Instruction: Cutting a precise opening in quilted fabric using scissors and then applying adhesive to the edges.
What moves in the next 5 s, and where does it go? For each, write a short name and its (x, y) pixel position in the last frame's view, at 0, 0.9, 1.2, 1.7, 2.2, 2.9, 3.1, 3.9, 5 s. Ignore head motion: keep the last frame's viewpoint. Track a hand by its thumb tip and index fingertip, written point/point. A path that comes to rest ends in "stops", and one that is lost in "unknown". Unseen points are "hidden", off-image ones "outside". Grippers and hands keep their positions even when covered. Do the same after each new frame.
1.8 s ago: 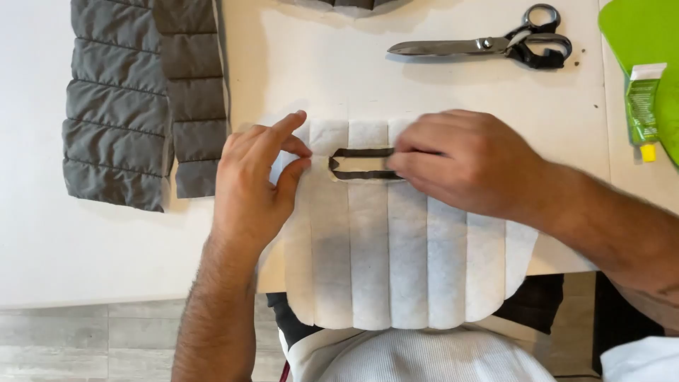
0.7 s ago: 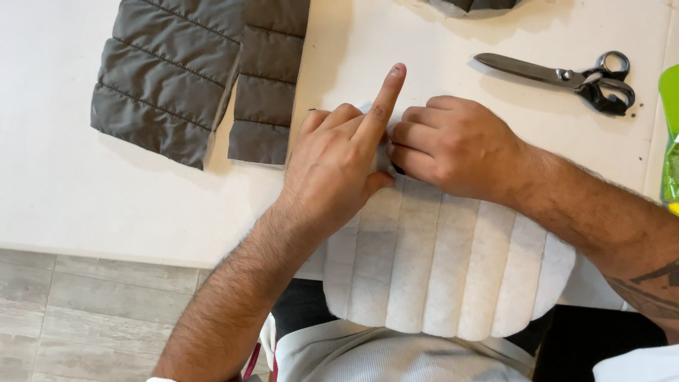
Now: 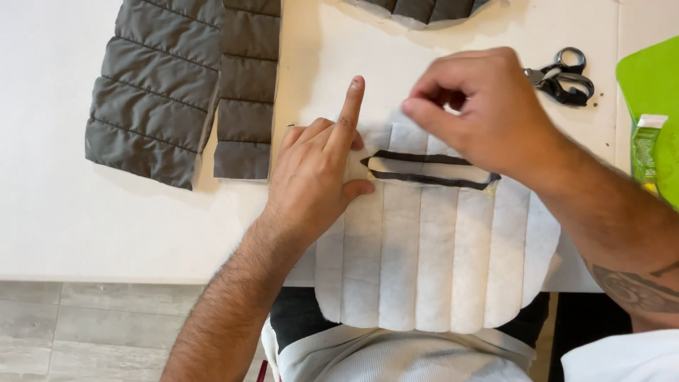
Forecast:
gray and white quilted panel with folded-edge slot: (433, 231) (488, 229) (531, 241) (486, 229) (618, 273) (618, 273) (618, 273) (356, 96) (212, 91)
left hand: (369, 192)/(355, 84) (392, 253)/(379, 151) (437, 277)/(427, 155) (385, 249)/(370, 154) (389, 351)/(387, 312) outside/(600, 325) outside (8, 186)/outside (381, 35)/(409, 9)
right hand: (402, 103)/(407, 109) (472, 260)/(490, 157) (504, 275)/(515, 147) (486, 254)/(511, 155) outside/(631, 302) outside/(484, 303) outside (603, 203)/(595, 199) (563, 224)/(572, 218)

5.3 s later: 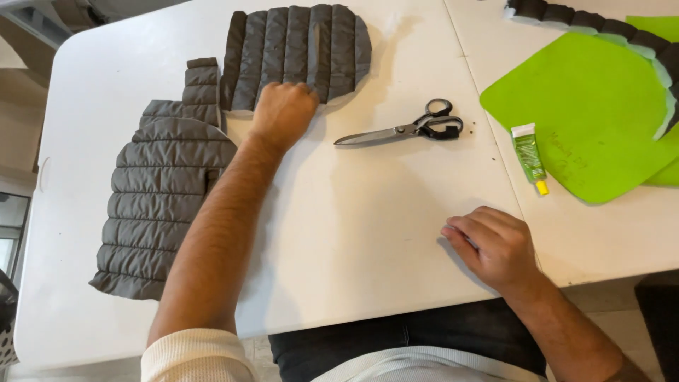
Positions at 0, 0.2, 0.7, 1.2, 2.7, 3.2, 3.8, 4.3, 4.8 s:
gray and white quilted panel with narrow slit: (297, 55) (334, 30) (352, 174) (408, 280) (394, 256) stops
large black-handled metal scissors: (401, 131) (401, 131) (401, 131) (401, 131) (404, 126) (414, 114) (554, 156) (560, 199) (545, 199)
thin white batting strip: hidden hidden (305, 176) (384, 203) (343, 153) (291, 127) (174, 288) outside hidden
left hand: (304, 104)/(310, 106) (287, 46)/(283, 46) (241, 207)/(250, 196) (364, 200)/(346, 154) (313, 139)/(325, 145) (277, 187)/(287, 170) (265, 222)/(284, 208) outside (175, 324)/(155, 319)
right hand: (444, 224)/(447, 222) (444, 227)/(445, 222) (466, 161)/(473, 133) (440, 194)/(441, 169) (440, 134)/(437, 125) (451, 132)/(455, 120) (529, 194)/(560, 190) (527, 224)/(564, 220) (534, 218)/(537, 195)

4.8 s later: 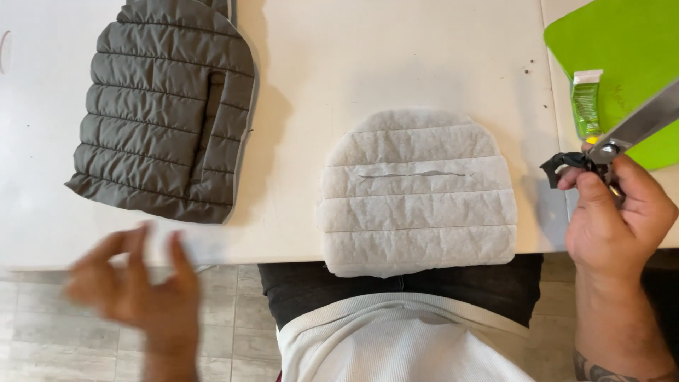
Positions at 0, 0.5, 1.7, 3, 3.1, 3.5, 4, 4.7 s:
gray and white quilted panel with narrow slit: (418, 193) (388, 220) (370, 204) (379, 220) (379, 219) (376, 219) (375, 220) (380, 225)
large black-handled metal scissors: (607, 151) (647, 152) (512, 199) (428, 244) (430, 242) (404, 251) (399, 253) (419, 254)
left hand: (168, 230)/(146, 222) (374, 180)/(392, 164) (394, 202)/(389, 169) (417, 151)/(405, 160) (421, 151)/(408, 157) (412, 153)/(410, 164) (406, 154)/(413, 161) (429, 162)/(417, 164)
right hand: (585, 171)/(593, 148) (649, 216)/(645, 160) (542, 236)/(521, 191) (461, 245)/(435, 234) (467, 243)/(438, 234) (428, 244)/(406, 241) (427, 249)/(404, 241) (451, 261)/(427, 243)

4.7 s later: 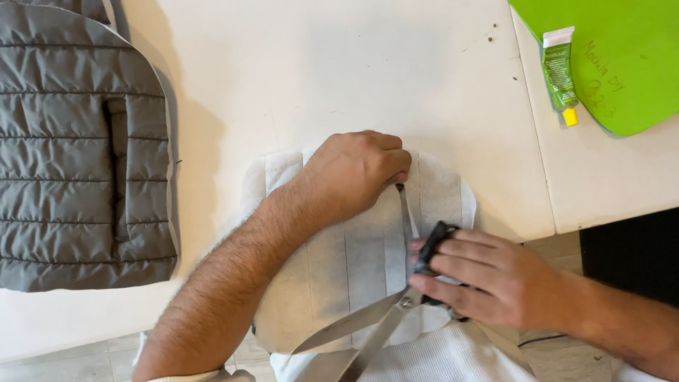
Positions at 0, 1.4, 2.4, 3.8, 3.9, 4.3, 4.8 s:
gray and white quilted panel with narrow slit: (359, 249) (360, 239) (358, 240) (433, 199) (433, 209) (423, 222) (418, 220)
large black-handled metal scissors: (407, 301) (462, 178) (483, 170) (538, 181) (526, 187) (463, 209) (446, 209)
left hand: (401, 172)/(388, 175) (403, 158)/(392, 167) (392, 122)/(386, 132) (381, 266)/(382, 230) (390, 297)/(386, 249) (348, 276)/(331, 282) (374, 197)/(369, 167)
right hand: (443, 293)/(414, 279) (489, 208)/(477, 163) (501, 210)/(496, 157) (544, 226)/(560, 170) (530, 241)/(545, 180) (491, 240)/(484, 198) (498, 236)/(465, 191)

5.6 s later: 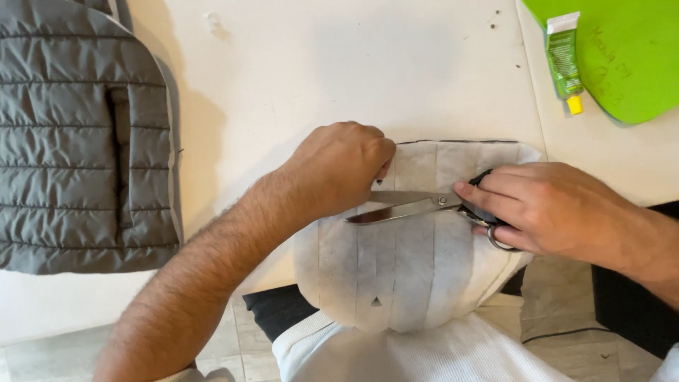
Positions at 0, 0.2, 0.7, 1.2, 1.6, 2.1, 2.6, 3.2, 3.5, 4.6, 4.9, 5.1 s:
gray and white quilted panel with narrow slit: (412, 231) (410, 233) (413, 234) (412, 233) (410, 232) (411, 228) (408, 224) (406, 214) (403, 213) (415, 216) stops
large black-handled metal scissors: (441, 201) (442, 203) (443, 203) (441, 201) (443, 200) (499, 185) (476, 176) (446, 164) (437, 160) (518, 147) (529, 154) (531, 154)
left hand: (357, 167)/(372, 180) (362, 166)/(368, 178) (369, 167)/(366, 181) (379, 196)/(369, 177) (364, 161)/(372, 170) (370, 159)/(370, 169) (380, 153)/(374, 164) (370, 143)/(368, 157) (372, 140)/(369, 152) (271, 48)/(258, 35) (236, 69)/(237, 69) (241, 119)/(244, 124)
right hand: (495, 230)/(459, 182) (496, 231)/(459, 183) (498, 233)/(461, 185) (498, 233)/(460, 183) (499, 230)/(460, 182) (525, 221)/(513, 175) (508, 211)/(495, 168) (472, 203)/(468, 156) (459, 199)/(459, 149) (512, 198)/(532, 146) (522, 208)/(546, 151) (523, 207)/(546, 152)

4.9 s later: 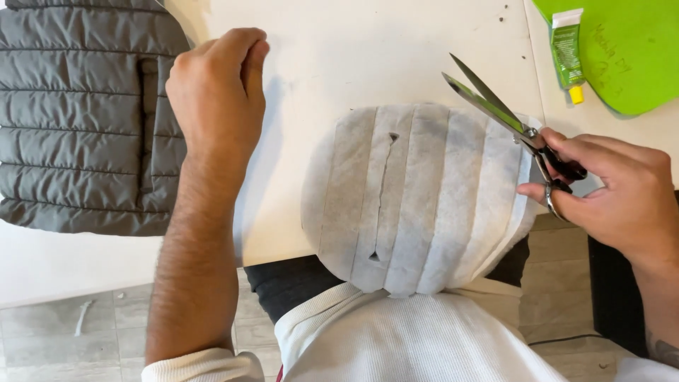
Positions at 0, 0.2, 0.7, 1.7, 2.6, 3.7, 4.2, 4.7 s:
gray and white quilted panel with narrow slit: (418, 197) (418, 197) (418, 197) (397, 177) (375, 182) (379, 205) stops
large black-handled metal scissors: (529, 135) (531, 135) (528, 138) (535, 148) (499, 265) (483, 287) (484, 292) (484, 294)
left hand: (258, 40)/(259, 41) (262, 83)/(264, 89) (314, 213)/(338, 215) (297, 172)/(307, 166) (406, 193)/(411, 127) (433, 197)/(410, 197) (424, 183)/(408, 205) (424, 184)/(406, 206)
right hand: (522, 188)/(546, 132) (522, 187)/(545, 133) (518, 188)/(543, 133) (520, 198)/(554, 139) (520, 331)/(484, 273) (488, 327)/(476, 315) (484, 328)/(476, 321) (487, 331)/(480, 326)

